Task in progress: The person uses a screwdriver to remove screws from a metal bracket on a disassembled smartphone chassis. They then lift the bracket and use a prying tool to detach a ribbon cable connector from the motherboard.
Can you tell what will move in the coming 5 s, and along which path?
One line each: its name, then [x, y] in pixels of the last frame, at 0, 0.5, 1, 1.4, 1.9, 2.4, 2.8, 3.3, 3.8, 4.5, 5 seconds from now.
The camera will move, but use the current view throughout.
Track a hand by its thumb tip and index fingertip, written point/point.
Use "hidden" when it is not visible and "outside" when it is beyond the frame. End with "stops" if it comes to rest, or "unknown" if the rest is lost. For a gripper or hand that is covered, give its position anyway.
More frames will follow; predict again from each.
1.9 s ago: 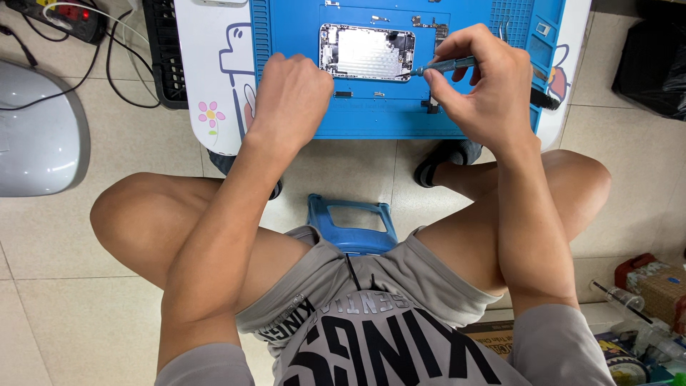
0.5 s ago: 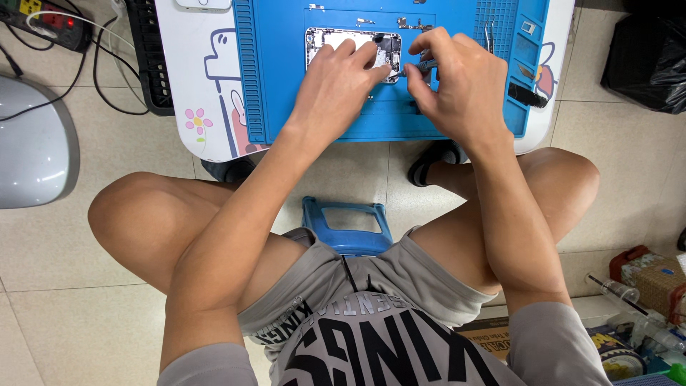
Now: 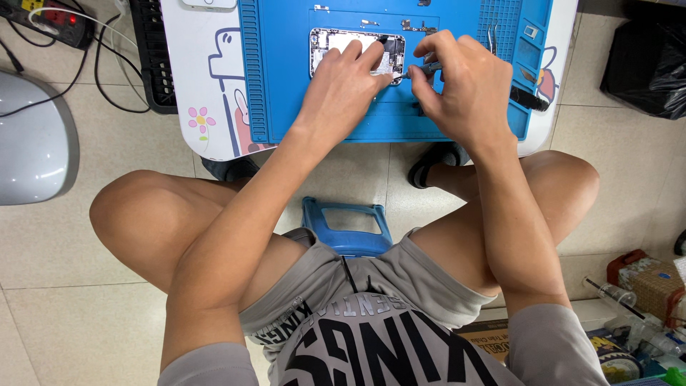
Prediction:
blue precision screwdriver: [431, 69] [430, 69] [425, 71] hidden hidden hidden hidden [409, 66] stops
right hand: [416, 65]/[422, 54] [414, 66]/[420, 54] [406, 59]/[422, 60] [408, 63]/[407, 48] [391, 67]/[434, 75] [405, 75]/[442, 79] [396, 63]/[442, 66] [409, 68]/[412, 58] [398, 73]/[416, 54] [412, 73]/[410, 62] [404, 70]/[415, 50]

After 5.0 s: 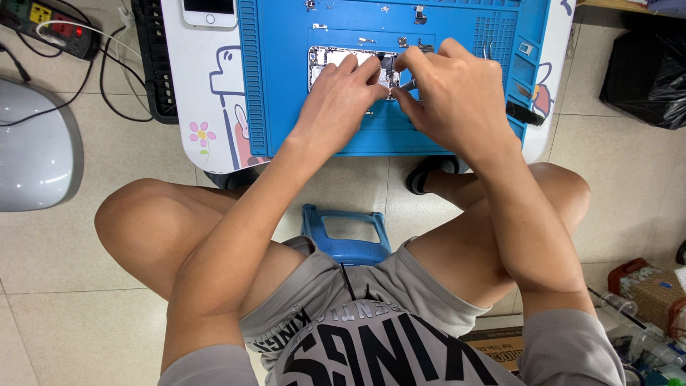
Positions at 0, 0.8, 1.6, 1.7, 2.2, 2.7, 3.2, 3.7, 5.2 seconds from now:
blue precision screwdriver: [408, 86] [409, 90] [456, 57] [456, 56] [455, 56] [465, 53] [458, 58] [458, 60] [434, 73]
left hand: [363, 94]/[383, 92] [361, 95]/[382, 91] [389, 67]/[392, 58] [391, 66]/[390, 55] [387, 59]/[388, 54] [346, 83]/[341, 86] [317, 117]/[312, 127] [305, 108]/[300, 129] [382, 96]/[391, 84]
right hand: [399, 86]/[410, 68] [406, 94]/[406, 81] [441, 50]/[454, 49] [440, 49]/[454, 49] [440, 50]/[453, 49] [448, 44]/[460, 48] [439, 50]/[453, 52] [437, 53]/[451, 55] [421, 72]/[427, 61]

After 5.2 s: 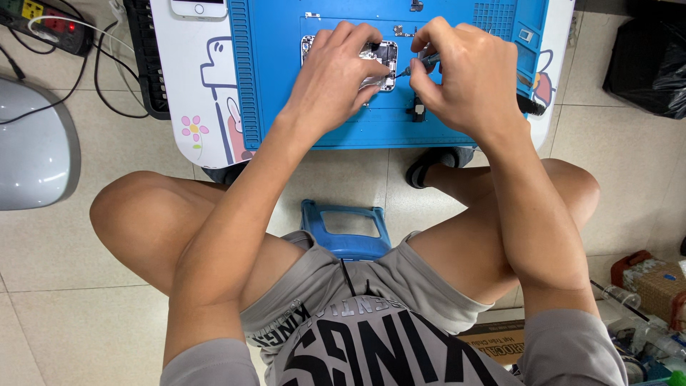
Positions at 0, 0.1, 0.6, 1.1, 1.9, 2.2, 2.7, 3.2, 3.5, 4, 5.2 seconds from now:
blue precision screwdriver: [429, 61] [429, 60] [426, 61] [420, 66] [408, 70] [414, 70] [418, 69] [424, 64] [438, 58] [378, 104] [368, 106]
left hand: [377, 87]/[385, 74] [379, 87]/[385, 74] [379, 85]/[388, 76] [379, 83]/[388, 76] [376, 84]/[386, 79] [375, 87]/[385, 70] [373, 87]/[382, 71] [371, 89]/[379, 69] [366, 77]/[371, 55] [311, 103]/[310, 100] [320, 104]/[314, 114]
right hand: [416, 61]/[422, 49] [418, 59]/[422, 49] [416, 59]/[419, 47] [408, 60]/[420, 58] [414, 71]/[404, 48] [410, 70]/[418, 58] [424, 74]/[417, 58] [420, 69]/[419, 54] [420, 67]/[431, 50] [359, 109]/[361, 108] [352, 111]/[353, 106]

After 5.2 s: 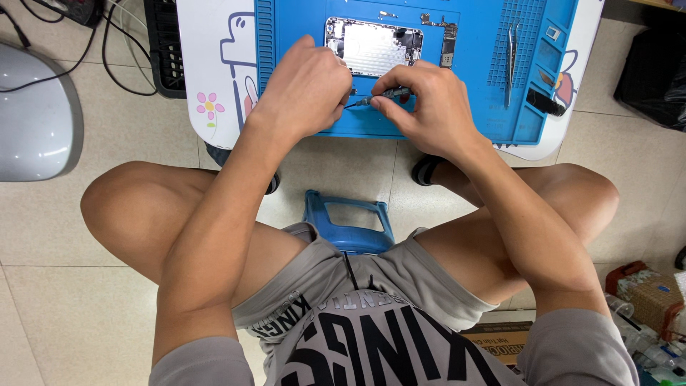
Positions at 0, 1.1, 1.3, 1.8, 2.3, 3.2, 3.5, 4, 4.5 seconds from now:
blue precision screwdriver: [392, 94] [428, 73] [447, 61] [452, 61] [507, 23] outside [571, 11] stops
curved metal tweezers: [510, 65] [510, 65] [510, 65] [510, 65] [510, 65] [510, 65] [510, 65] [535, 57] [517, 55]
left hand: [340, 90]/[333, 101] [337, 87]/[335, 99] [336, 89]/[334, 87] [339, 90]/[344, 90] [348, 81]/[348, 80] [371, 69]/[364, 56] [370, 69]/[367, 56] [375, 79]/[375, 60] [378, 81]/[381, 68]
right hand: [375, 99]/[376, 94] [400, 77]/[404, 73] [418, 60]/[420, 61] [421, 56]/[427, 60] [469, 17]/[471, 14] [570, 12]/[575, 11] [551, 11]/[552, 18] [508, 52]/[518, 52] [460, 63]/[467, 33]

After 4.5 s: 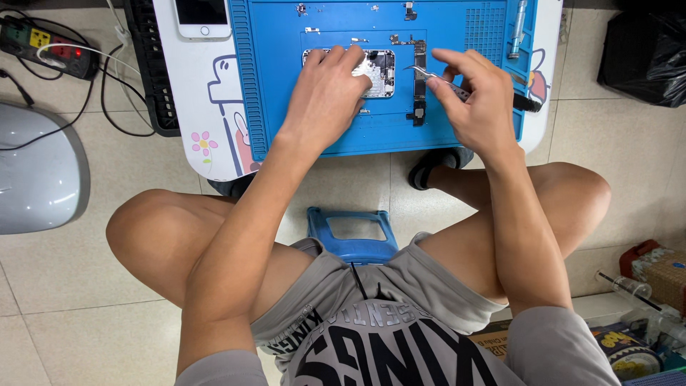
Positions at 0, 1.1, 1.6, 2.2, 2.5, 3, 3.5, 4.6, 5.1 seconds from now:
curved metal tweezers: [450, 86] [424, 85] [424, 86] [425, 87] [428, 87] [426, 90] [419, 92] [345, 135] [437, 74]
left hand: [358, 100]/[359, 88] [358, 97]/[359, 88] [360, 100]/[359, 86] [360, 102]/[360, 85] [359, 102]/[360, 86] [358, 104]/[359, 86] [352, 96]/[353, 81] [339, 85]/[339, 71] [369, 95]/[369, 72]
right hand: [430, 77]/[432, 50] [412, 84]/[408, 82] [411, 84]/[408, 83] [412, 83]/[407, 81] [416, 81]/[410, 80] [413, 82]/[409, 81] [412, 80]/[408, 83] [343, 125]/[344, 125] [432, 70]/[431, 63]

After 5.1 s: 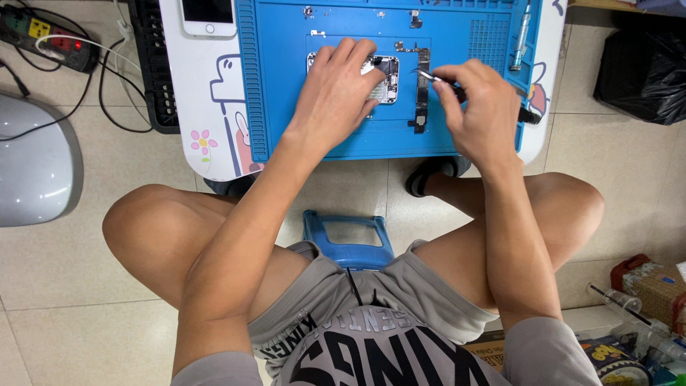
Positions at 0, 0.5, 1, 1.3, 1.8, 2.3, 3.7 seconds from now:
open smartphone chassis: [354, 78] [354, 78] [353, 79] [381, 79] [367, 129] [356, 126] [370, 130]
curved metal tweezers: [450, 85] [459, 72] [470, 70] [457, 79] [421, 95] [403, 101] [406, 101]
small metal bracket: hidden hidden hidden [419, 50] [387, 80] [369, 74] [384, 80]
left hand: [373, 102]/[374, 79] [383, 107]/[399, 51] [379, 93]/[404, 45] [425, 64]/outside [379, 80]/[380, 63] [359, 75]/[364, 64] [379, 88]/[385, 69]
right hand: [437, 80]/[436, 73] [460, 81]/[442, 69] [476, 72]/[470, 46] [459, 81]/[452, 67] [406, 90]/[396, 81] [388, 92]/[387, 77] [394, 95]/[399, 80]

